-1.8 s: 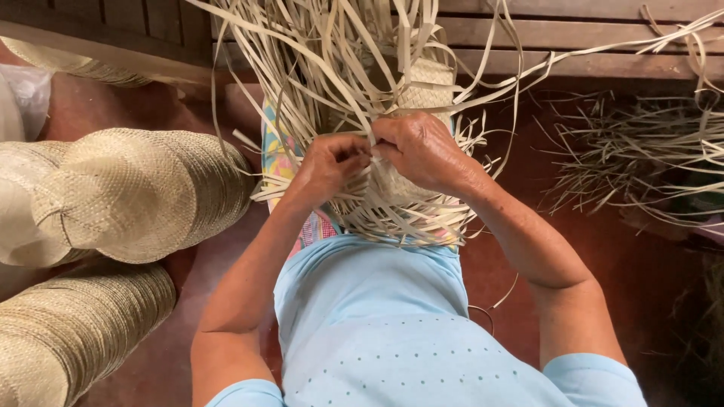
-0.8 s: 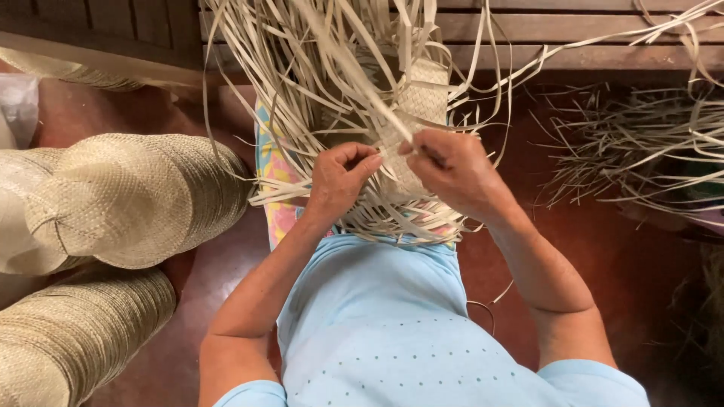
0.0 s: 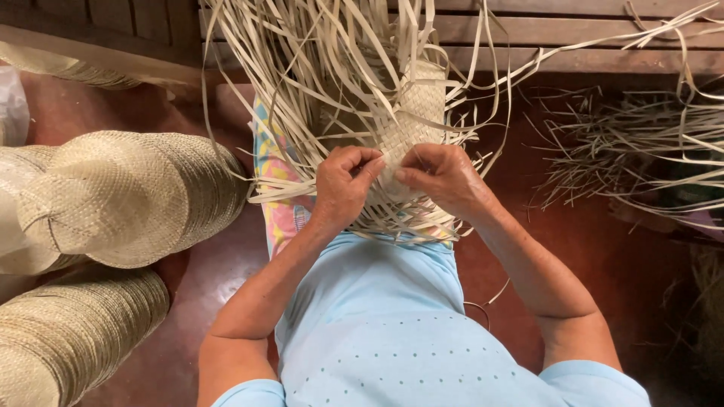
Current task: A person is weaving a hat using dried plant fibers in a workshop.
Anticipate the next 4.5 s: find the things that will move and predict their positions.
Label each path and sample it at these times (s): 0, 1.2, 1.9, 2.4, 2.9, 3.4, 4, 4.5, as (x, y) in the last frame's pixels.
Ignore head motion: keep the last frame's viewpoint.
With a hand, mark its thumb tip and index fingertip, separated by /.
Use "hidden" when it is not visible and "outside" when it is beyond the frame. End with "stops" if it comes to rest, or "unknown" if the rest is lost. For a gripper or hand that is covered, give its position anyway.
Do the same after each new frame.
left hand: (384, 158)/(382, 157) (373, 150)/(374, 140) (290, 96)/(293, 102) (364, 153)/(369, 158) (381, 155)/(375, 159) (379, 153)/(372, 163) (375, 147)/(376, 153) (371, 149)/(377, 155)
right hand: (396, 178)/(399, 176) (387, 218)/(400, 223) (391, 219)/(398, 224) (388, 223)/(392, 225) (393, 161)/(383, 150) (377, 150)/(373, 142) (383, 152)/(383, 150) (379, 139)/(372, 130)

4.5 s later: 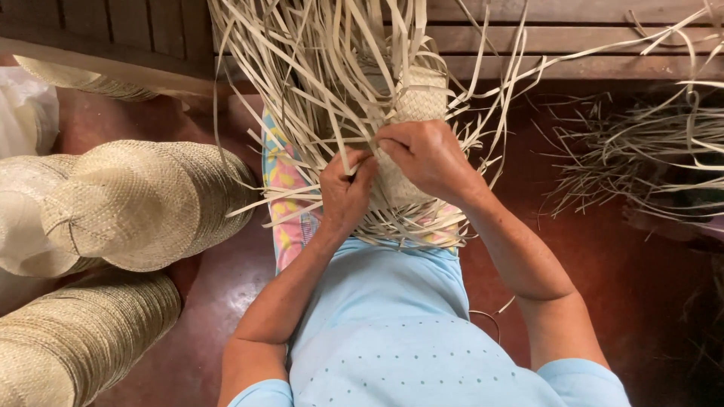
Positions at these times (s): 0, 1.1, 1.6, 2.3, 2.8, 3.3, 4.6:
partly woven straw hat with loose strands: (407, 130) (407, 130) (407, 132) (395, 139) (327, 124) (303, 109) (290, 117)
left hand: (373, 155)/(379, 160) (373, 163)/(381, 160) (109, 156)/(117, 158) (261, 144)/(253, 136) (299, 139)/(286, 128) (212, 114)/(237, 101) (237, 146)/(240, 122)
right hand: (380, 145)/(373, 137) (370, 151)/(368, 142) (400, 134)/(404, 143) (421, 156)/(428, 131) (358, 211)/(376, 161) (345, 261)/(338, 237) (371, 70)/(364, 57)

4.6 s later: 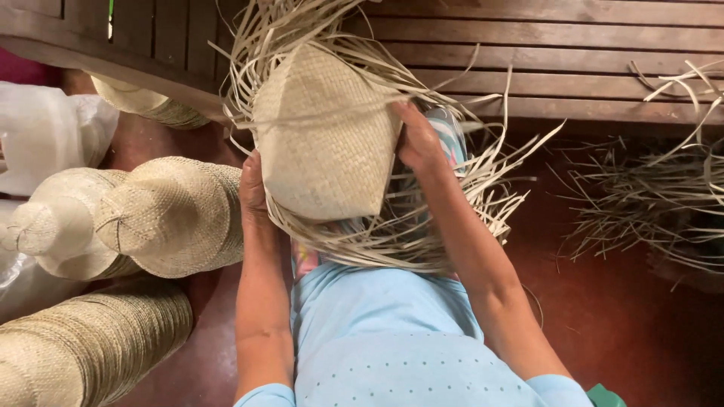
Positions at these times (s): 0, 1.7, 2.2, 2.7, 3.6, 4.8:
partly woven straw hat with loose strands: (324, 133) (412, 109) (441, 104) (440, 124) (447, 123) (458, 118)
left hand: (278, 150)/(283, 132) (410, 38)/(401, 43) unknown
right hand: (396, 99)/(391, 89) (384, 196)/(401, 205) (407, 192)/(408, 201) (409, 211)/(406, 213) (481, 163)/(448, 161) (444, 168)/(444, 173)

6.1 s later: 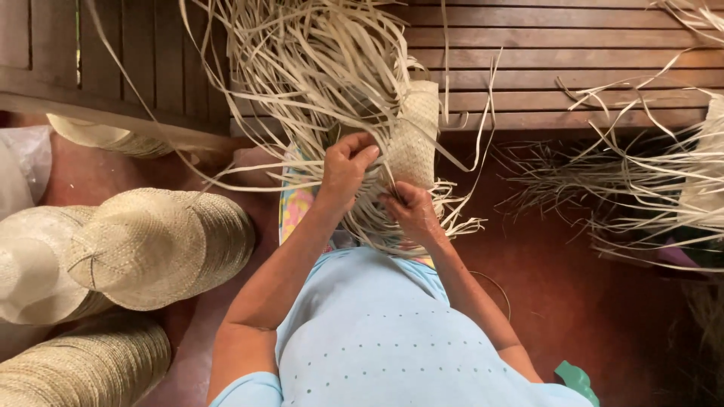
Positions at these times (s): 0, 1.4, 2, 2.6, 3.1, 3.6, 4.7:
partly woven straw hat with loose strands: (405, 136) (398, 139) (399, 129) (409, 135) (410, 133) (416, 137) (421, 127)
left hand: (379, 147)/(377, 140) (380, 133)/(370, 125) (377, 126)/(369, 123) (311, 88)/(296, 64) (382, 114)/(360, 125) (360, 96)/(353, 89) (385, 127)/(384, 121)
right hand: (381, 198)/(382, 202) (384, 126)/(379, 126) (377, 160)/(398, 131) (364, 184)/(382, 157) (376, 165)/(386, 146) (400, 160)/(403, 145) (394, 188)/(399, 195)

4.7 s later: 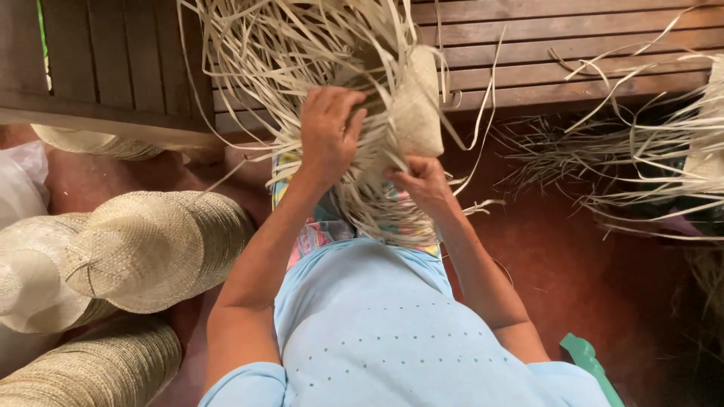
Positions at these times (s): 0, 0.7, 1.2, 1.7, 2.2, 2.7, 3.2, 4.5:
partly woven straw hat with loose strands: (407, 111) (402, 110) (410, 103) (408, 113) (413, 112) (391, 121) (417, 112) (367, 139)
left hand: (369, 113)/(368, 107) (369, 158)/(366, 152) (345, 139)/(346, 135) (312, 145)/(313, 166) (353, 1)/outside (294, 88)/(290, 99) (424, 118)/(413, 97) (261, 18)/(231, 3)
right hand: (384, 177)/(390, 183) (367, 184)/(373, 185) (389, 161)/(395, 164) (398, 170)/(407, 189) (358, 228)/(377, 224) (348, 200)/(354, 204) (383, 214)/(382, 195) (392, 131)/(406, 108)

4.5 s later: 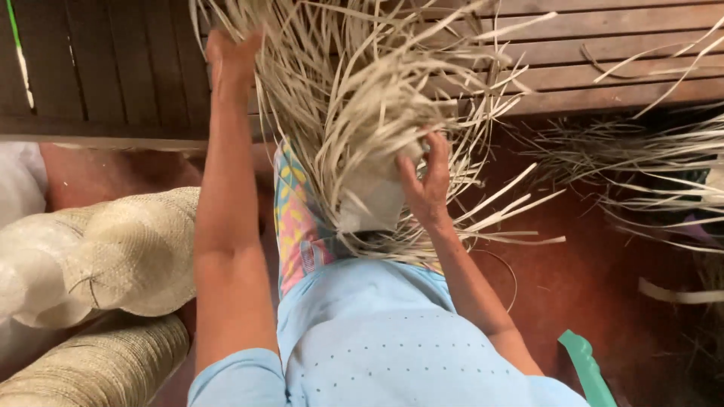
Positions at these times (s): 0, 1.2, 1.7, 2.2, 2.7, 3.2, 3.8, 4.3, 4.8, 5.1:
partly woven straw hat with loose strands: (376, 164) (374, 170) (387, 147) (371, 143) (387, 148) (395, 143) (391, 147) (399, 144) stops
left hand: (260, 27)/(227, 8) (360, 213)/(357, 201) (367, 213)/(369, 198) (357, 206)/(356, 185) (319, 188)/(317, 190) (353, 209)/(351, 198) (355, 202)/(355, 200) (356, 198)/(361, 194) (367, 193)/(363, 192) (362, 202)/(346, 204)
right hand: (403, 161)/(419, 135) (294, 117)/(348, 87) unknown

